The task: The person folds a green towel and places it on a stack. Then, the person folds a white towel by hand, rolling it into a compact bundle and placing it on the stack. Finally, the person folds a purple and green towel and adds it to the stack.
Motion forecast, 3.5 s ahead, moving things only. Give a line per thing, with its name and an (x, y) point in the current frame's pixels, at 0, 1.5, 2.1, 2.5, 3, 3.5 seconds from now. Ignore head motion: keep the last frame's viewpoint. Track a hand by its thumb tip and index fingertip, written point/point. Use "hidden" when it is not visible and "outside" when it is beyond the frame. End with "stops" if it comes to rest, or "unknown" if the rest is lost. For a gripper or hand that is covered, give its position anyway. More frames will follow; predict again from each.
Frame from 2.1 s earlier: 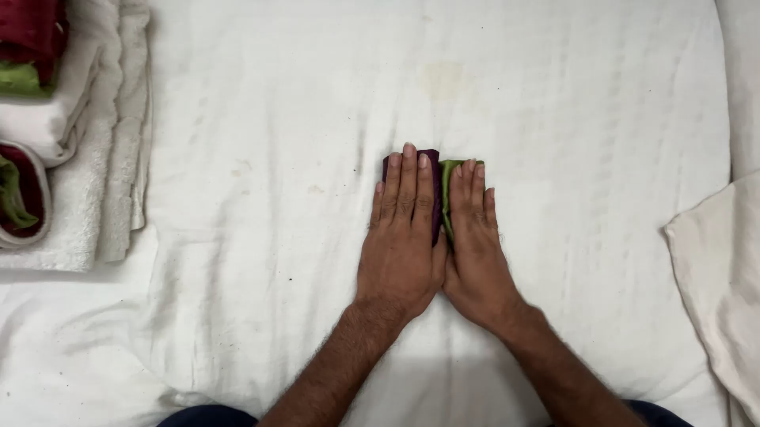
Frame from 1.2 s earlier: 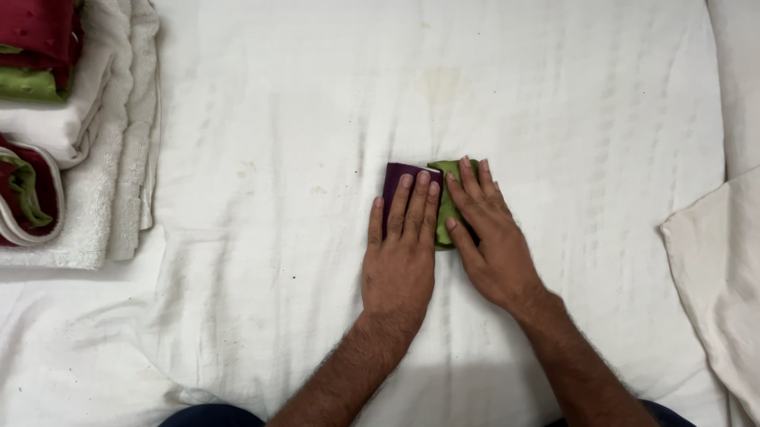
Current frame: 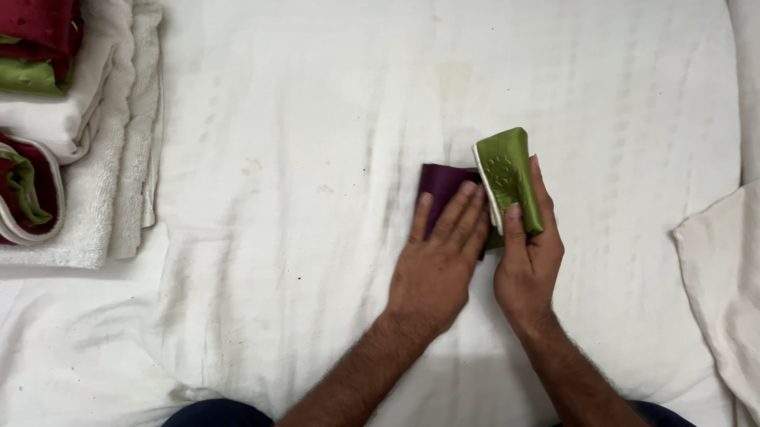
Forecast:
green and purple towel: (487, 192) (441, 199) (431, 190) (433, 187) (433, 198) (421, 192)
left hand: (458, 252)/(483, 208) (439, 195)/(424, 182) (410, 185)/(387, 138) (442, 199)/(434, 141) (439, 237)/(412, 169) (384, 179)/(365, 142)
right hand: (515, 204)/(533, 160) (425, 249)/(471, 180) (436, 250)/(451, 192) (461, 249)/(457, 210) (466, 209)/(473, 193) (447, 216)/(443, 180)

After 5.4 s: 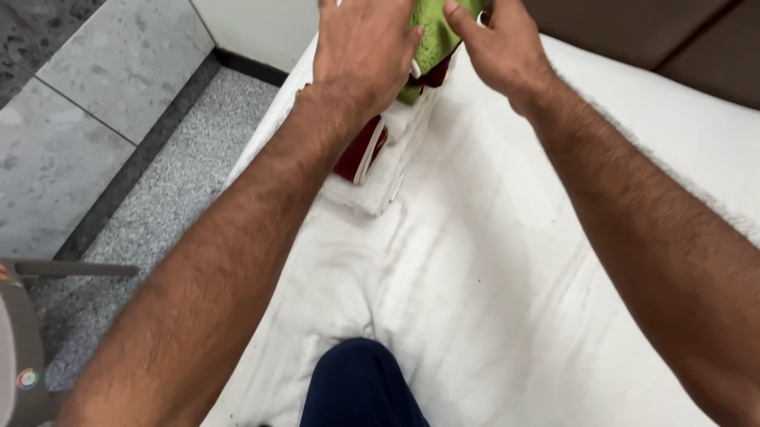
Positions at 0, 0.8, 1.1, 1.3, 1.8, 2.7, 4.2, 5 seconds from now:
green and purple towel: (437, 24) (437, 20) (388, 3) stops
off-white towel: outside outside outside outside outside outside outside (727, 324)
left hand: (422, 32)/outside (432, 39)/outside (488, 69)/(503, 20) (593, 130)/(617, 113) outside outside (709, 48)/outside (497, 258)/(471, 227)
right hand: (449, 8)/outside (469, 42)/outside (518, 70)/(529, 45) (614, 119)/(602, 119) outside outside unknown

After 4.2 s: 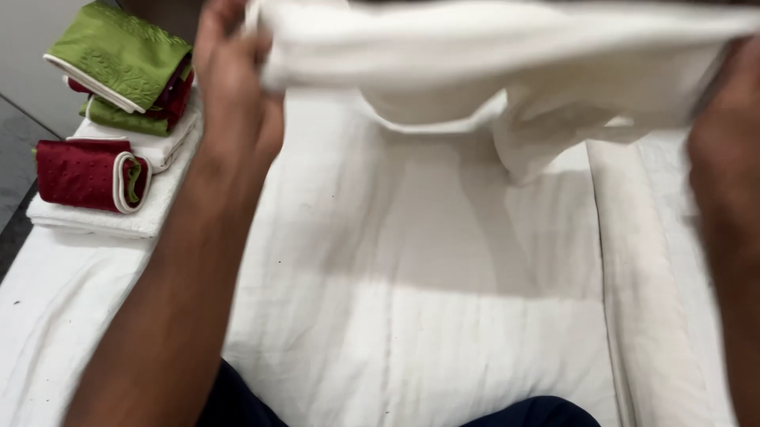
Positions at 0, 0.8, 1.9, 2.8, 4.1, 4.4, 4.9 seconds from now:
off-white towel: (499, 71) (429, 215) (428, 176) (386, 153) (432, 183) (435, 190) (441, 201)
left hand: (270, 45)/(260, 11) (313, 235)/(294, 220) (326, 144)/(319, 142) (299, 149)/(296, 163) (322, 219)/(312, 237) (323, 220)/(316, 221) (335, 206)/(321, 222)

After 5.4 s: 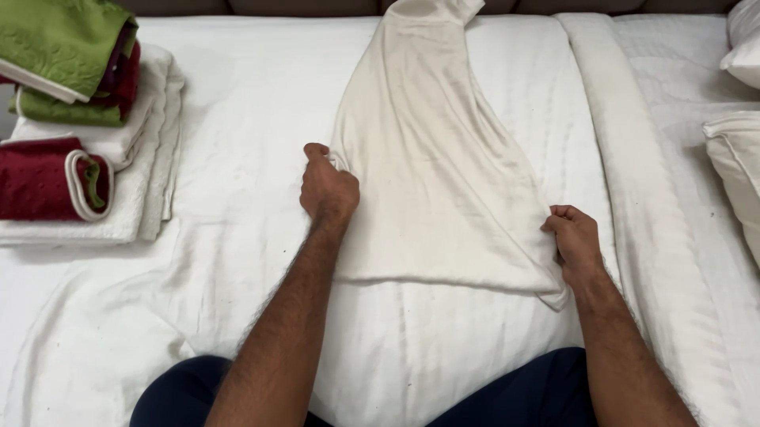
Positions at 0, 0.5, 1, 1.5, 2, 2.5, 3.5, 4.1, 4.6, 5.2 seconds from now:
off-white towel: (433, 166) (437, 174) (436, 170) (429, 168) (429, 156) (426, 163) (439, 190) (436, 182) (430, 180) (429, 165)
left hand: (342, 175)/(322, 155) (337, 164)/(321, 169) (336, 152)/(319, 160) (322, 126)/(309, 132) (314, 112)/(288, 100) (318, 204)/(303, 197) (341, 262)/(329, 254) (312, 247)/(304, 249) (298, 238)/(311, 231) (297, 230)/(295, 243)
right hand: (544, 223)/(542, 215) (524, 204)/(529, 208) (529, 177)/(530, 194) (520, 156)/(519, 162) (536, 134)/(539, 143) (560, 202)/(578, 198) (556, 260)/(565, 265) (575, 240)/(572, 258) (609, 248)/(594, 236) (594, 235)/(588, 228)

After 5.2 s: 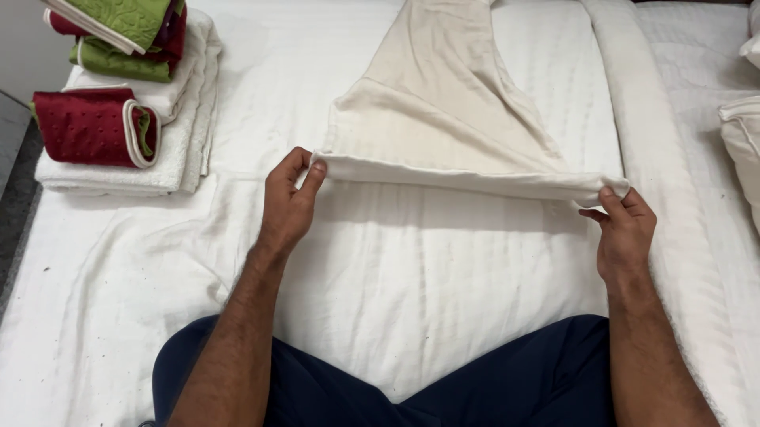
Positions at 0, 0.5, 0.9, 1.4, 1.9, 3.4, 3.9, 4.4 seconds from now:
off-white towel: (449, 113) (446, 130) (443, 132) (442, 129) (444, 146) (439, 131) (440, 129) (433, 137)
left hand: (322, 166)/(320, 179) (324, 155)/(319, 171) (329, 143)/(326, 150) (318, 147)/(317, 157) (317, 170)/(310, 181) (325, 148)/(322, 168) (350, 107)/(346, 122) (361, 125)/(345, 151)
right hand: (601, 189)/(595, 184) (575, 178)/(574, 196) (558, 174)/(555, 181) (564, 176)/(563, 183) (564, 188)/(563, 195) (531, 181)/(545, 181) (515, 146)/(535, 138) (519, 137)/(526, 158)

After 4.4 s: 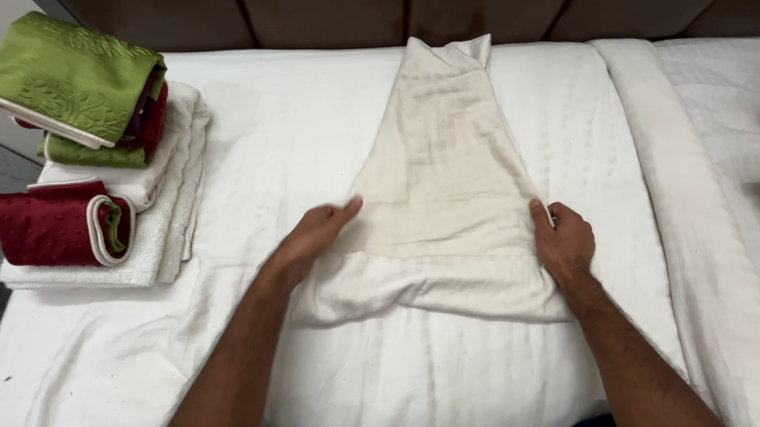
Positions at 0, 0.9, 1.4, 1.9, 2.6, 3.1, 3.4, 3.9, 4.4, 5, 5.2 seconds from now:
off-white towel: (439, 202) (444, 202) (452, 202) (459, 222) (471, 247) (457, 243) (446, 180) (438, 183) (426, 179) (427, 214) (427, 214)
left hand: (358, 204)/(343, 223) (329, 235)/(337, 227) (365, 167)/(370, 178) (333, 240)/(341, 239) (406, 193)/(384, 214) (368, 141)/(355, 149) (318, 43)/(307, 33) (337, 199)/(314, 188) (354, 274)/(325, 266) (305, 290)/(288, 273) (309, 290)/(288, 284)
right hand: (536, 203)/(545, 223) (551, 239)/(558, 229) (522, 146)/(536, 142) (569, 187)/(569, 178) (547, 190)/(561, 212) (555, 162)/(565, 163) (559, 54)/(570, 55) (528, 193)/(534, 167) (560, 272)/(581, 266) (566, 291)/(559, 286) (537, 321)/(550, 314)

